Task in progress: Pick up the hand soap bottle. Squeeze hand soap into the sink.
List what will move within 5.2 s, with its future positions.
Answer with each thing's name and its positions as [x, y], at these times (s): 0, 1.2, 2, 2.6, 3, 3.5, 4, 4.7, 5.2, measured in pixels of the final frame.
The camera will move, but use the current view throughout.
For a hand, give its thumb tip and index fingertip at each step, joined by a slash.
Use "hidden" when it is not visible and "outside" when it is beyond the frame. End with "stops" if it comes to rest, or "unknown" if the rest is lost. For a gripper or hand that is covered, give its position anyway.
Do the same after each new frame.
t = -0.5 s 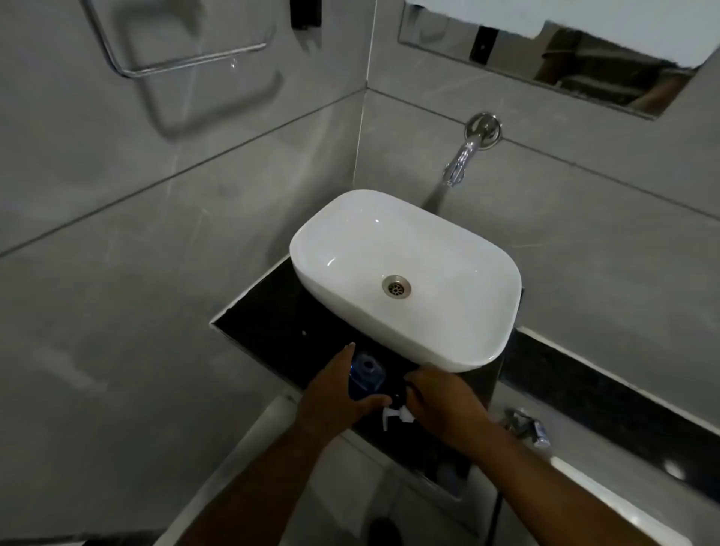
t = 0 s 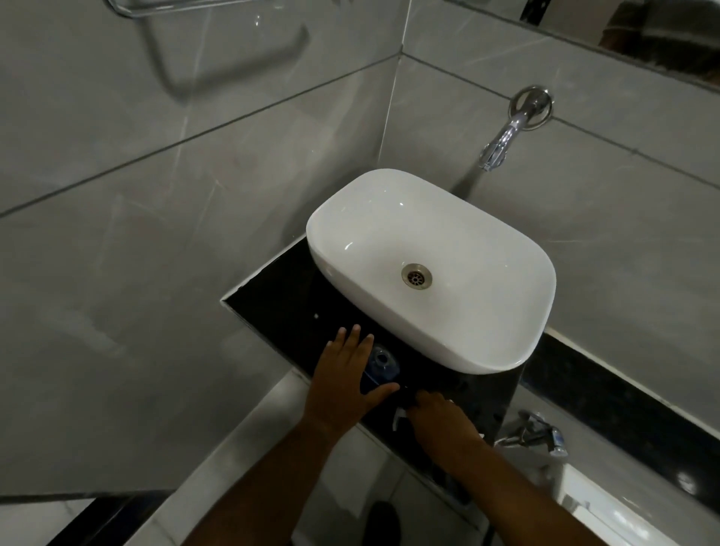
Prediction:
white soap pump head: [401, 417] [384, 355] stops
right hand: [424, 417]/[414, 403] [379, 361]/[385, 350] [381, 365]/[367, 348] [369, 367]/[385, 351] [368, 371]/[385, 352] [371, 362]/[379, 352] [372, 367]/[387, 359] [379, 368]/[385, 365] [382, 371]/[392, 365]

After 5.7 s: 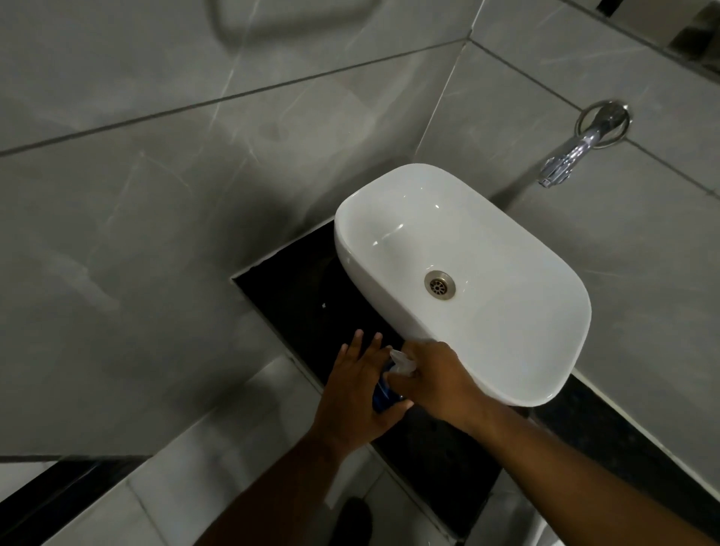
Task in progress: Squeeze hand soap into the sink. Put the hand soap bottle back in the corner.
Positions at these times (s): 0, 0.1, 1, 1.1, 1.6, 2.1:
blue hand soap bottle: [386, 388] [386, 387] [392, 383] [392, 383] [324, 316] [270, 264]
white soap pump head: [402, 362] [400, 360] [405, 371] [406, 369] [339, 299] [281, 243]
left hand: [411, 396]/[393, 345] [412, 396]/[392, 345] [416, 403]/[386, 342] [416, 403]/[383, 343] [349, 327]/[327, 305] [291, 273]/[273, 246]
right hand: [392, 373]/[409, 377] [388, 373]/[404, 375] [410, 381]/[392, 348] [411, 389]/[406, 347] [339, 322]/[334, 322] [288, 261]/[283, 259]

